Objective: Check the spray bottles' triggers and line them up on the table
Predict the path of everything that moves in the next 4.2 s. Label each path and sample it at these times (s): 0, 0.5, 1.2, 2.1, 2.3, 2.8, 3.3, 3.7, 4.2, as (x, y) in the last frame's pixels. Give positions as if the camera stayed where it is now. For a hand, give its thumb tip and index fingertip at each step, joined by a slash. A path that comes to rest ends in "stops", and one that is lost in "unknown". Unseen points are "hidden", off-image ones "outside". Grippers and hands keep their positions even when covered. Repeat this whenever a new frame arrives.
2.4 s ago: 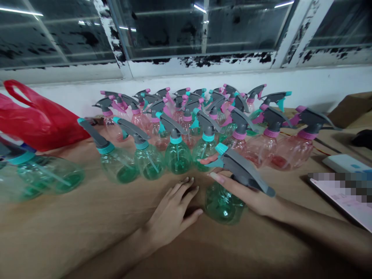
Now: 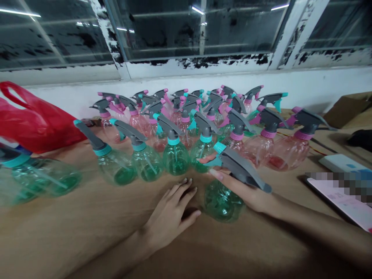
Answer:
green spray bottle with grey and teal trigger: (227, 188) (227, 189) (229, 187) (194, 217) (152, 230) (46, 251) (62, 186) (73, 173) (77, 162)
green spray bottle with grey and teal trigger: (111, 158) (111, 158) (111, 158) (111, 158) (111, 158) (111, 158) (111, 158) (110, 165) (105, 173)
left hand: (198, 212)/(196, 190) (197, 212)/(196, 190) (198, 216)/(197, 190) (195, 253)/(181, 194) (164, 262)/(145, 213) (48, 271)/(36, 243) (67, 197)/(52, 187) (74, 182)/(64, 171) (74, 178)/(60, 163)
right hand: (212, 174)/(205, 163) (212, 174)/(205, 163) (213, 172)/(208, 168) (170, 206)/(169, 181) (106, 247)/(116, 199) outside/(22, 206) (75, 144)/(90, 125) (80, 138)/(92, 127) (68, 148)/(82, 137)

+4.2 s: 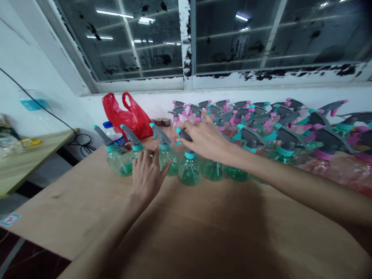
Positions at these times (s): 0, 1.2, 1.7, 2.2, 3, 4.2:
green spray bottle with grey and teal trigger: (189, 161) (294, 201) (304, 202) (322, 202) (324, 202) (325, 201)
left hand: (169, 160)/(161, 148) (317, 238)/(289, 190) (327, 242)/(296, 187) (279, 224)/(271, 191) (283, 226)/(272, 193) (283, 224)/(271, 192)
right hand: (181, 138)/(183, 131) (327, 217)/(304, 177) (324, 185)/(313, 174) (322, 183)/(311, 172) (325, 184)/(305, 168) (327, 181)/(309, 168)

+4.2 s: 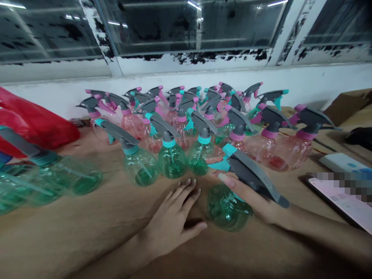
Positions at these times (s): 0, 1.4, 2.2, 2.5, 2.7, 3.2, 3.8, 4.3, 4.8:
right hand: (221, 179)/(212, 165) (222, 178)/(216, 173) (221, 177)/(218, 176) (222, 178)/(211, 179) (220, 178)/(210, 166) (218, 178)/(210, 163) (215, 187)/(204, 162) (216, 183)/(203, 165) (219, 175)/(219, 179)

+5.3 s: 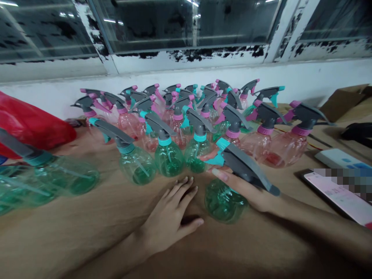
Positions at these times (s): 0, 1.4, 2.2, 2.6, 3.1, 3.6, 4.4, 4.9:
green spray bottle with grey and teal trigger: (231, 186) (231, 186) (231, 185) (231, 184) (232, 185) (232, 187) (236, 196) (227, 204)
right hand: (214, 173)/(201, 161) (213, 174)/(206, 165) (212, 176)/(200, 152) (213, 176)/(203, 151) (213, 175)/(207, 159) (214, 175)/(206, 160) (214, 178)/(209, 175) (205, 192)/(195, 167)

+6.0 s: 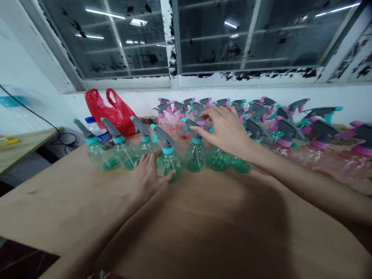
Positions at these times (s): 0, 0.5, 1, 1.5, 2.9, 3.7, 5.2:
green spray bottle with grey and teal trigger: (169, 157) (171, 148) (173, 142) stops
green spray bottle with grey and teal trigger: (196, 148) (194, 148) (196, 151) (214, 182) (272, 190) (282, 188) hidden
left hand: (172, 168)/(163, 154) (174, 159)/(168, 146) (176, 156)/(167, 140) (222, 205)/(206, 170) (284, 228)/(269, 176) (250, 211)/(252, 182) (251, 211)/(248, 181)
right hand: (194, 129)/(200, 121) (186, 127)/(192, 121) (186, 129)/(192, 124) (210, 157)/(213, 150) (280, 170)/(268, 157) (276, 169)/(262, 157) unknown

